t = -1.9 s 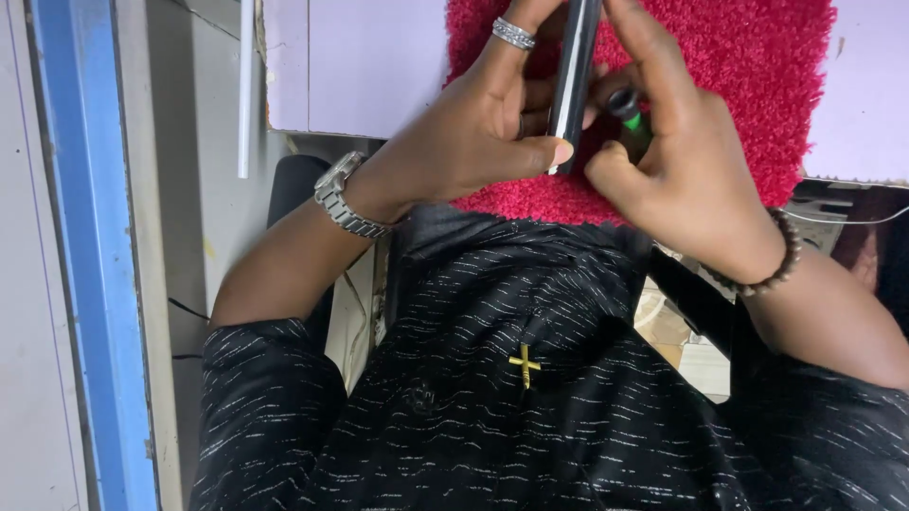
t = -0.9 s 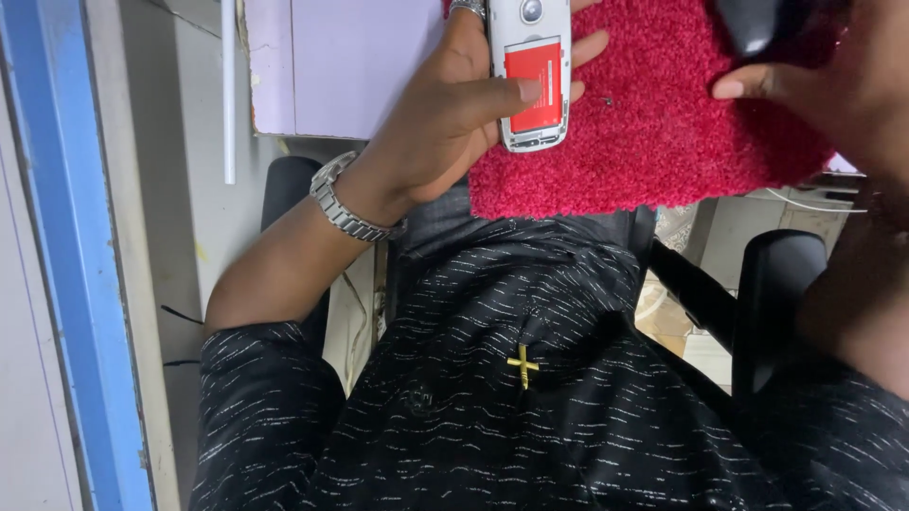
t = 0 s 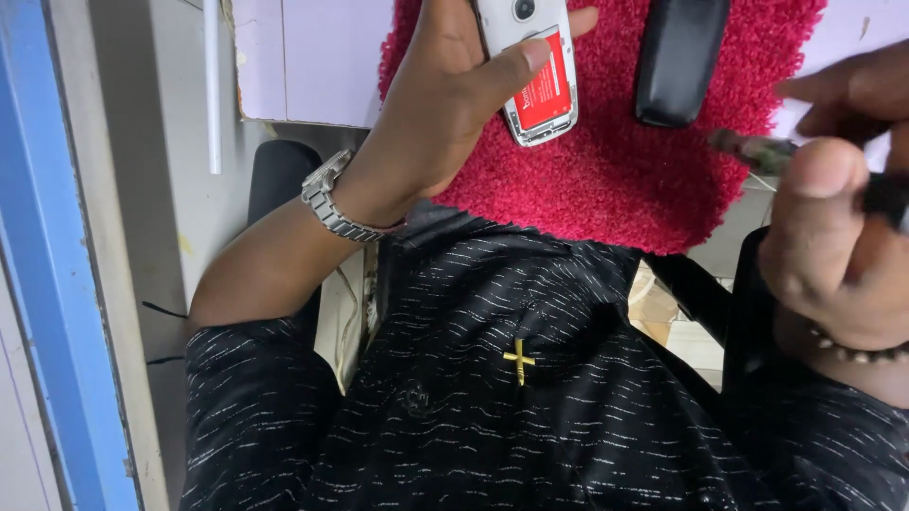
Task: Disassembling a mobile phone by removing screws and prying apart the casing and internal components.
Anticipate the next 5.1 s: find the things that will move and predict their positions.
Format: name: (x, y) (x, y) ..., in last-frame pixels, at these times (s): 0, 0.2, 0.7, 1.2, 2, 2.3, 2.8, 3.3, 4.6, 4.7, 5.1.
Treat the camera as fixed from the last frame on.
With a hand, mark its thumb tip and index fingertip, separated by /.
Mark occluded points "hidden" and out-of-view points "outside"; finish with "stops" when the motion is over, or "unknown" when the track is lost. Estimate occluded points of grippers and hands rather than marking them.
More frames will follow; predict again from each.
white mobile phone body: (530, 57) (529, 60) (532, 62) (533, 66) (543, 56) (534, 51) (545, 59) (549, 61) (533, 61) (535, 64) (545, 58)
red phone battery: (541, 85) (539, 84) (540, 93) (546, 100) (742, 36) (747, 16) stops
green screwdriver with black cap: (788, 159) (771, 136) hidden hidden hidden hidden hidden hidden (565, 168) (569, 170) (583, 137)
small white and red SIM card: hidden hidden hidden hidden hidden (520, 90) (521, 103) (526, 105) (516, 113) (516, 114) (519, 123)
left hand: (541, 48)/outside (539, 46)/outside (539, 92)/outside (524, 119)/(518, 35) (542, 68)/outside (529, 46)/outside (538, 47)/outside (519, 34)/outside (504, 29)/outside (508, 29)/outside (539, 56)/outside
right hand: (823, 121)/(796, 80) (718, 130)/(764, 111) (640, 151)/(621, 144) (552, 116)/(576, 56) outside outside (562, 120)/(574, 115) (542, 91)/(551, 85) (532, 119)/(524, 90) (535, 123)/(526, 95) (556, 101)/(571, 116)

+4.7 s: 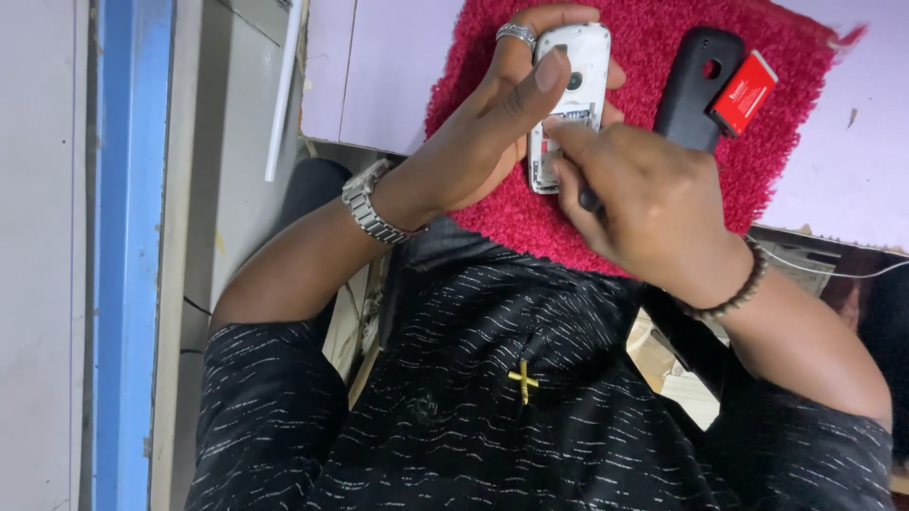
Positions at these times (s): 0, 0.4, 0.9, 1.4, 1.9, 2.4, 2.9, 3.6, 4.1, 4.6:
white mobile phone body: (570, 106) (578, 103) (564, 98) (566, 99) (563, 99) (563, 97) (562, 95) (548, 96) stops
green screwdriver with black cap: (589, 200) (602, 172) (721, 186) (722, 175) (717, 178) (610, 207) (700, 212) (857, 220) (675, 169) (674, 166)
small white and red SIM card: (550, 146) (552, 153) (544, 133) (545, 139) (541, 157) (560, 179) (632, 149) (754, 99) stops
left hand: (552, 77)/(592, 21) (576, 99)/(607, 23) (562, 91)/(589, 22) (560, 90)/(584, 39) (559, 90)/(580, 25) (561, 91)/(582, 27) (563, 83)/(573, 30) (549, 76)/(549, 13) (543, 73)/(552, 35) (541, 74)/(546, 31)
right hand: (561, 157)/(555, 134) (580, 141)/(592, 154) (570, 174)/(555, 131) (576, 172)/(558, 133) (556, 184)/(548, 142) (559, 176)/(571, 149) (687, 178)/(652, 152) (780, 198)/(777, 162) (689, 159)/(687, 172) (686, 161)/(687, 175)

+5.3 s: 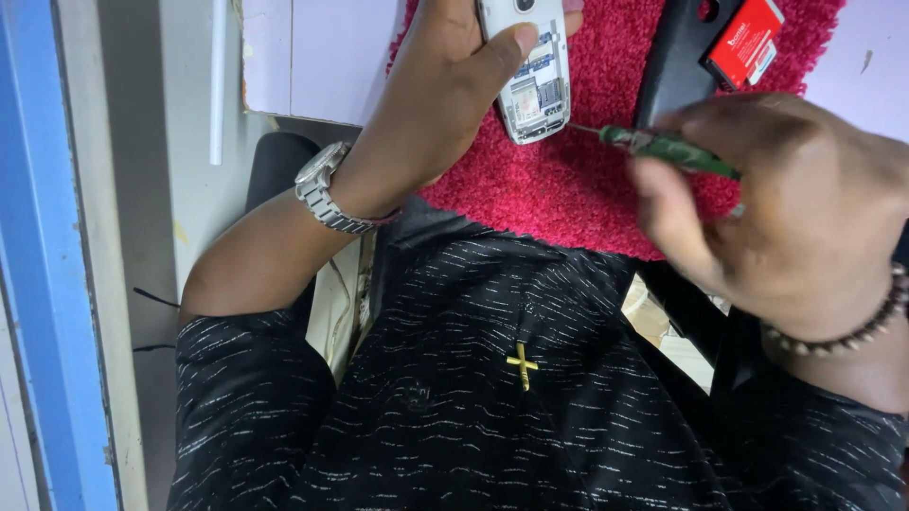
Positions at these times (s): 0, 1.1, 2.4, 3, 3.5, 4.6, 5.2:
white mobile phone body: (530, 55) (532, 56) (548, 65) (553, 68) (557, 74) (553, 72) (551, 69)
green screwdriver with black cap: (679, 152) (701, 132) (715, 129) (727, 116) (738, 110) hidden hidden
left hand: (529, 29)/outside (528, 31)/outside (547, 27)/(505, 27) (549, 26)/(507, 36) (553, 28)/(494, 75) (572, 50)/(556, 62) (570, 50)/(548, 66)
right hand: (612, 167)/(666, 141) (656, 133)/(687, 106) (668, 185)/(719, 111) (683, 140)/(748, 111) (758, 92)/(789, 99) (598, 109)/(613, 125) (602, 101)/(619, 119)

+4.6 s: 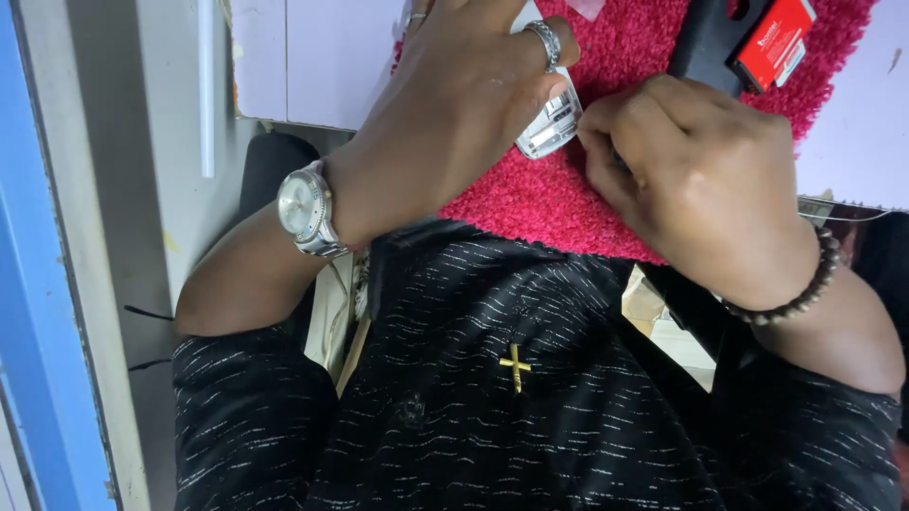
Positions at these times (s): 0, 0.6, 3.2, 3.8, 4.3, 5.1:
white mobile phone body: (547, 88) (545, 85) (506, 58) (507, 47) (506, 45) (496, 55)
left hand: (567, 68)/(550, 74) (565, 66)/(541, 79) (519, 29)/outside (523, 23)/(475, 26) (519, 18)/(469, 36) outside/(477, 28)
right hand: (596, 115)/(611, 133) (601, 106)/(619, 126) (696, 154)/(690, 167) (586, 181)/(655, 181) (629, 172)/(608, 122) (648, 174)/(649, 147)

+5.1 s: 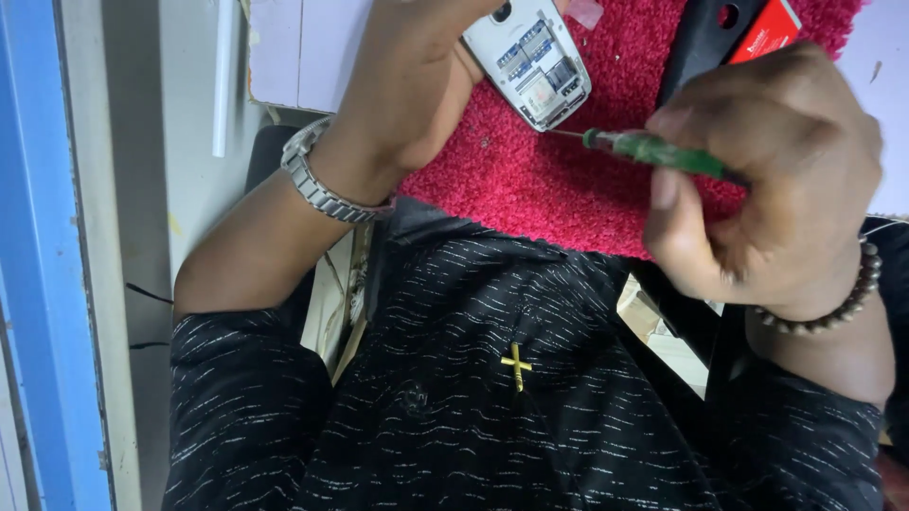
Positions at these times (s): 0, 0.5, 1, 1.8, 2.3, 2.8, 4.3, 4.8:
green screwdriver with black cap: (668, 153) (659, 158) (674, 148) (674, 152) (675, 151) (684, 142) (735, 155) hidden
left hand: outside/(507, 21) outside/(488, 17) stops
right hand: (661, 166)/(661, 143) (656, 173)/(663, 141) (666, 155)/(672, 135) (671, 157)/(687, 148) (675, 158)/(699, 152) (686, 135)/(715, 127) (772, 147)/(758, 143) (600, 111)/(631, 128)

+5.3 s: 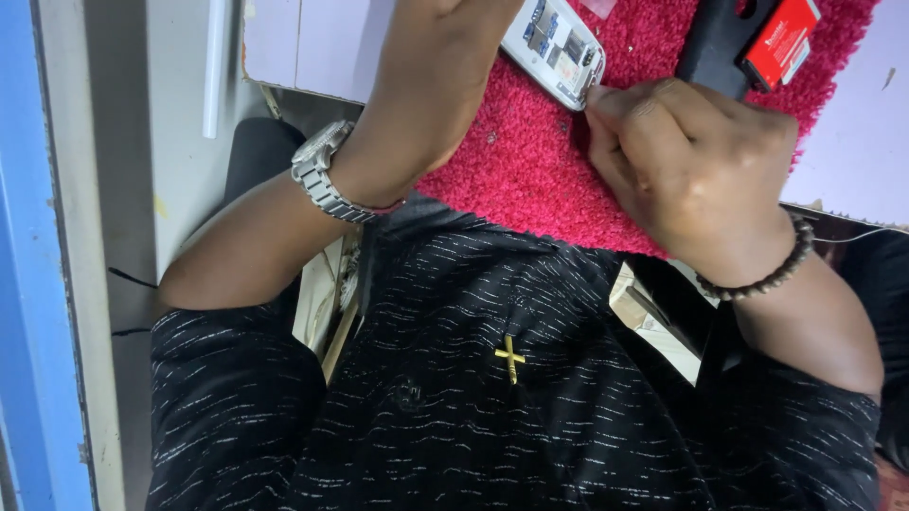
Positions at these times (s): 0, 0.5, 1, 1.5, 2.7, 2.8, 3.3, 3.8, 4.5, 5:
white mobile phone body: (548, 35) (555, 37) (532, 33) (506, 28) (559, 44) (547, 43) (518, 27) (530, 36) (540, 37) (541, 37)
green screwdriver with black cap: hidden hidden hidden hidden (733, 161) (742, 150) (640, 145) (594, 166) (623, 141) (623, 135)
left hand: outside outside/(506, 28) unknown
right hand: (597, 92)/(618, 117) (625, 74)/(620, 98) (510, 98)/(509, 110) (638, 12)/outside (776, 185)/(768, 117) (790, 200)/(787, 117) (706, 190)/(725, 176) (613, 221)/(615, 180) (620, 189)/(645, 152) (656, 175)/(662, 185)

